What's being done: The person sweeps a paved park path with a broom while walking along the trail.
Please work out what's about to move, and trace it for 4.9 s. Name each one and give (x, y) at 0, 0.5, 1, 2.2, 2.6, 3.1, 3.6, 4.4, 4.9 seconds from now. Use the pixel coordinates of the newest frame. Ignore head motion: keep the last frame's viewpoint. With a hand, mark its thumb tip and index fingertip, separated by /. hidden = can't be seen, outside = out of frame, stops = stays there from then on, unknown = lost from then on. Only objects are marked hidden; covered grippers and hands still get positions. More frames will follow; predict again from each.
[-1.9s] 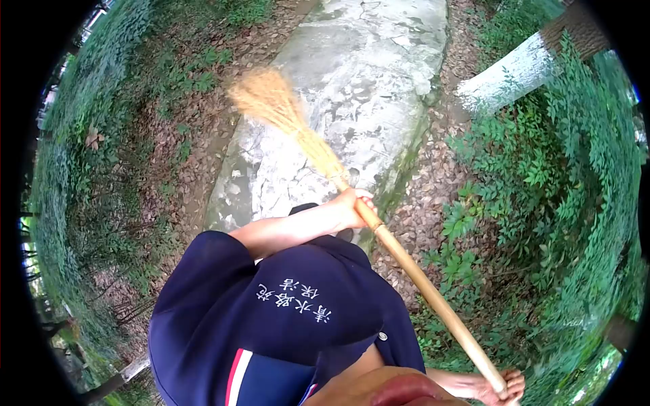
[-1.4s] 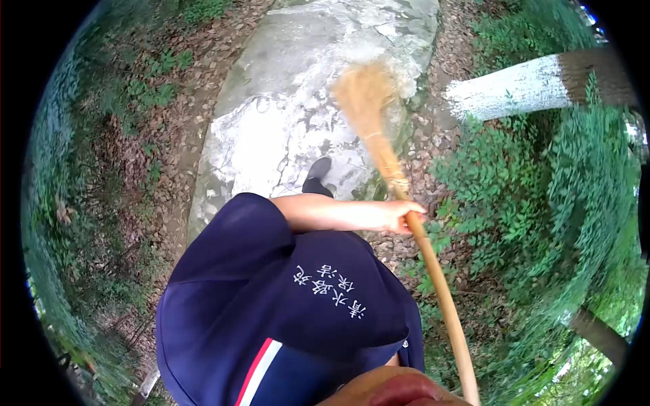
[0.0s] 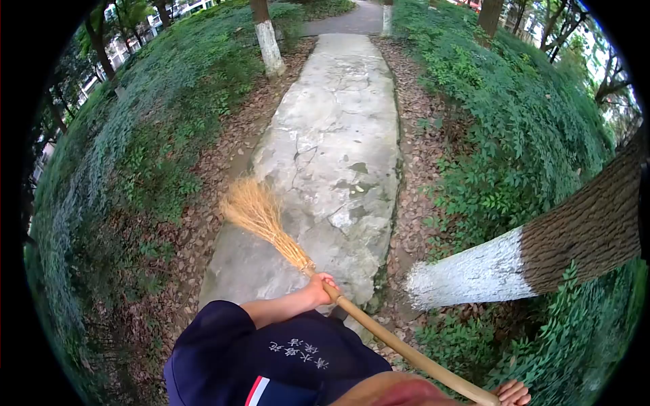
straw broom with bamboo handle: (343, 302) (337, 231) (333, 177) (344, 93) (349, 70) (354, 54) (358, 41) (363, 25) hidden

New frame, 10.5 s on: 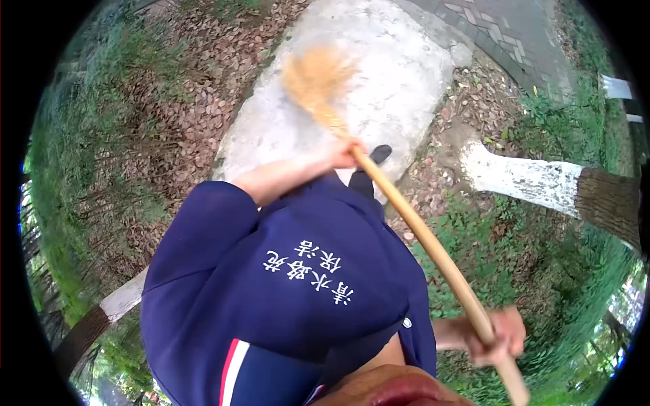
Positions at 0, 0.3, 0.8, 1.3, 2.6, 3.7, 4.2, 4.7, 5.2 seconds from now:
straw broom with bamboo handle: (374, 173) (410, 120) (503, 107) (542, 52) (529, 10) (570, 41) (586, 60) (604, 78) (599, 92)
left hand: (363, 145)/(360, 146) (360, 96)/(357, 98) (476, 106)/(473, 105) (532, 70)/(530, 69) (509, 17)/(508, 16) (566, 53)/(565, 53) (583, 64)/(583, 63) (599, 88)/(599, 87) (599, 94)/(599, 94)
right hand: (505, 347)/(497, 346) (553, 223)/(557, 221) (598, 229)/(595, 228) unknown

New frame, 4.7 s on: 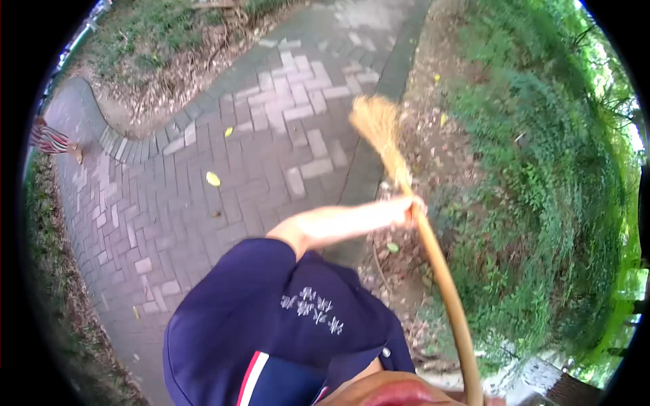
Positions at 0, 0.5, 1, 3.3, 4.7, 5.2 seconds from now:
straw broom with bamboo handle: (426, 231) (402, 161) (438, 74) hidden outside outside
left hand: (423, 204)/(420, 205) (397, 147)/(395, 147) (419, 71)/(418, 71) unknown
right hand: outside (534, 268)/(529, 275) (542, 131)/(542, 132) unknown

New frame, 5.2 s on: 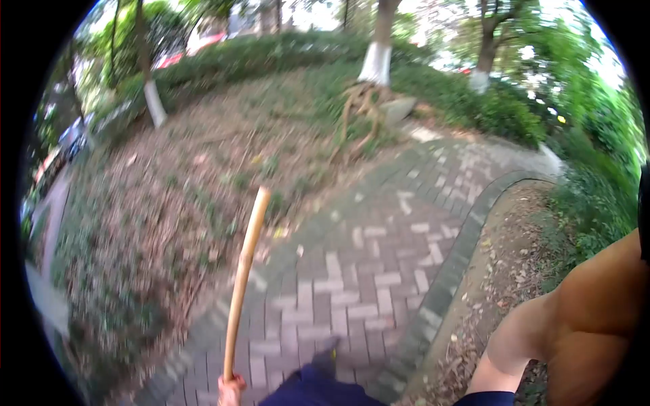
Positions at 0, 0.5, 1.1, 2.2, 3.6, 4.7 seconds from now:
straw broom with bamboo handle: (236, 310) (300, 196) (368, 167) (448, 128) (509, 131) (529, 131)
left hand: (221, 373)/(226, 372) (283, 260)/(289, 260) (363, 196)/(367, 193) (445, 131)/(446, 132) (507, 126)/(507, 126) (526, 137)/(526, 138)

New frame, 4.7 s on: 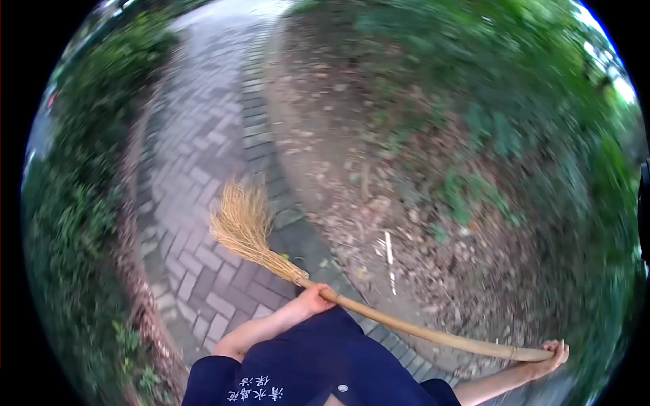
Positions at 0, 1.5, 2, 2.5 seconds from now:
straw broom with bamboo handle: (347, 303) hidden hidden (239, 7)

